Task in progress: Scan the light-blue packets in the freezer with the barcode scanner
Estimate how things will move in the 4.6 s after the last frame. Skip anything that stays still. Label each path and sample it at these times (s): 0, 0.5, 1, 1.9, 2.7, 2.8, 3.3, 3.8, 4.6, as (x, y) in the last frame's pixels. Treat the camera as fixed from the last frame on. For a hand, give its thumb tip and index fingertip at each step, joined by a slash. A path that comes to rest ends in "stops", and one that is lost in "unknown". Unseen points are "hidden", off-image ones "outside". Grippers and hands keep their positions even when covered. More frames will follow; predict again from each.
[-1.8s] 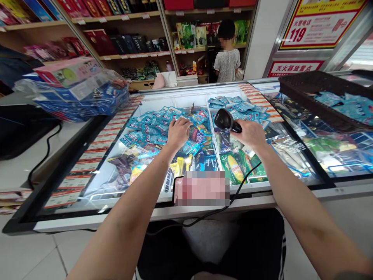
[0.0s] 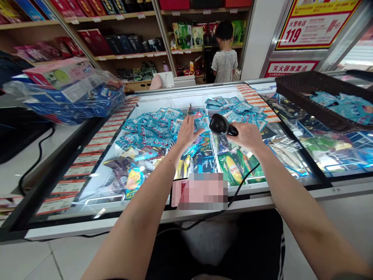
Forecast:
black barcode scanner: (221, 125) (218, 127) (217, 128) (216, 130) (224, 131) (229, 128) (273, 109) (277, 110) (243, 117)
light-blue packet: (199, 122) (197, 121) (197, 121) (181, 120) hidden hidden hidden hidden hidden
bunch of light-blue packets: (245, 114) (245, 114) (245, 114) (245, 114) (245, 114) (245, 114) (245, 114) (239, 120) (215, 135)
left hand: (204, 130)/(199, 119) (195, 123)/(194, 117) (196, 123)/(195, 117) (190, 129)/(195, 124) (165, 132)/(171, 126) (173, 129)/(179, 121) (258, 118)/(254, 104) (259, 125)/(256, 112) (231, 131)/(232, 120)
right hand: (227, 135)/(230, 130) (225, 137)/(225, 127) (224, 138)/(225, 129) (223, 140)/(223, 131) (232, 141)/(233, 132) (236, 138)/(237, 129) (270, 119)/(274, 120) (275, 119)/(275, 124) (244, 128)/(247, 128)

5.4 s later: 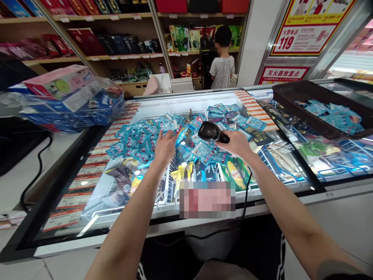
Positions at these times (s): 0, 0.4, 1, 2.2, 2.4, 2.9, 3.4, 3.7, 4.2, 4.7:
black barcode scanner: (212, 133) (212, 134) (206, 139) (199, 146) (199, 146) (205, 139) (208, 138) (207, 139) (205, 142) (202, 143)
light-blue packet: hidden (198, 148) (183, 139) (182, 136) (181, 136) (170, 130) (167, 127) (167, 127) hidden hidden
light-blue packet: hidden hidden hidden hidden hidden (188, 140) (188, 140) (187, 140) (184, 134) (182, 134)
left hand: (176, 141)/(183, 137) (202, 155)/(192, 147) (186, 143)/(175, 131) (179, 140)/(178, 126) (179, 140)/(178, 126) (174, 142)/(179, 137) (173, 142)/(178, 139) (191, 144)/(184, 134) (185, 142)/(175, 127) (177, 140)/(174, 131)
right hand: (217, 142)/(219, 138) (216, 144)/(218, 137) (213, 147)/(213, 137) (207, 154)/(206, 144) (206, 155)/(206, 145) (211, 147)/(212, 138) (214, 146)/(215, 138) (213, 148)/(213, 139) (212, 150)/(212, 140) (210, 153)/(209, 142)

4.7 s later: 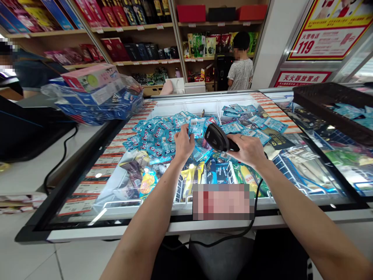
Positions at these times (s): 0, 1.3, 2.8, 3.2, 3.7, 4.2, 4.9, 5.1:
black barcode scanner: (219, 138) (214, 134) (221, 131) (230, 124) (232, 123) (231, 123) stops
light-blue packet: (198, 128) (197, 127) (194, 125) (190, 121) (190, 121) hidden hidden hidden
left hand: (192, 135)/(190, 125) (193, 133)/(193, 122) (190, 133)/(189, 121) (202, 138)/(204, 132) (198, 136)/(199, 133) (218, 150)/(224, 141) (217, 147)/(206, 136) (213, 142)/(204, 132)
right hand: (227, 149)/(227, 138) (223, 144)/(222, 133) (229, 140)/(229, 131) (235, 134)/(239, 126) (238, 133)/(241, 126) (236, 134)/(240, 126) stops

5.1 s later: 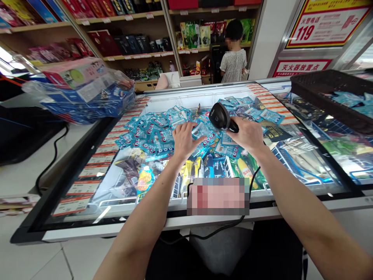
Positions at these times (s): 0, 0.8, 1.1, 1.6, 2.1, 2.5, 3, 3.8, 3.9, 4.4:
black barcode scanner: (222, 118) (221, 119) (215, 127) (211, 131) (209, 133) (218, 122) (225, 117) (225, 116) (224, 117) (222, 120)
light-blue packet: (200, 131) (180, 123) (186, 125) (190, 125) (190, 126) (181, 126) (178, 124) (178, 124) (178, 124) hidden
left hand: (207, 137)/(197, 127) (187, 127)/(174, 117) (185, 127)/(182, 116) (188, 128)/(188, 115) (188, 128)/(190, 116) (181, 127)/(177, 115) (191, 133)/(193, 131) (207, 139)/(207, 138) (206, 137)/(204, 137) (203, 137)/(195, 122)
right hand: (228, 129)/(231, 120) (227, 130)/(230, 121) (224, 135)/(223, 126) (220, 140)/(219, 130) (220, 141)/(219, 132) (225, 132)/(226, 123) (230, 128)/(234, 120) (231, 128)/(235, 119) (230, 128)/(235, 119) (228, 130)/(232, 121)

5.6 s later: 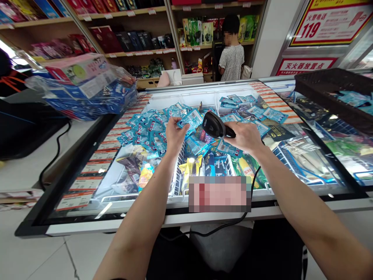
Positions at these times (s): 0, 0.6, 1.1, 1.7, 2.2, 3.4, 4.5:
black barcode scanner: (216, 126) (214, 128) (217, 124) (226, 115) (237, 112) (245, 109) (224, 129)
light-blue packet: hidden hidden hidden hidden hidden (217, 119) (204, 122)
left hand: (189, 125)/(182, 120) (188, 125)/(183, 121) (187, 124)/(180, 119) (189, 129)/(190, 120) (200, 132)/(203, 124) (211, 125)/(209, 116) (199, 127)/(198, 120)
right hand: (225, 135)/(224, 126) (223, 137)/(222, 128) (225, 134)/(225, 124) (232, 127)/(235, 118) (243, 124)/(246, 116) (249, 121)/(252, 115) (231, 139)/(232, 128)

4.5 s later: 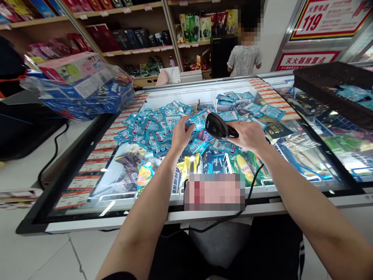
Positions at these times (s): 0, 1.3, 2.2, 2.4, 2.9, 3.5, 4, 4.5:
black barcode scanner: (219, 127) (231, 116) (233, 115) (234, 115) (231, 117) (222, 123) (219, 125) (220, 125)
light-blue packet: (198, 121) (184, 121) (193, 123) (193, 123) (193, 123) hidden hidden hidden
light-blue packet: hidden hidden (225, 134) (225, 134) (216, 133) (196, 116) stops
left hand: (194, 125)/(193, 119) (190, 129)/(196, 126) (218, 142)/(226, 133) (216, 140)/(218, 137) (218, 139)/(215, 122) (193, 122)/(185, 115) stops
right hand: (226, 136)/(227, 126) (237, 126)/(240, 119) (238, 125)/(243, 118) (238, 125)/(243, 118) (237, 127)/(241, 120) (231, 132)/(231, 123) (228, 134)/(227, 125) (228, 134)/(228, 124)

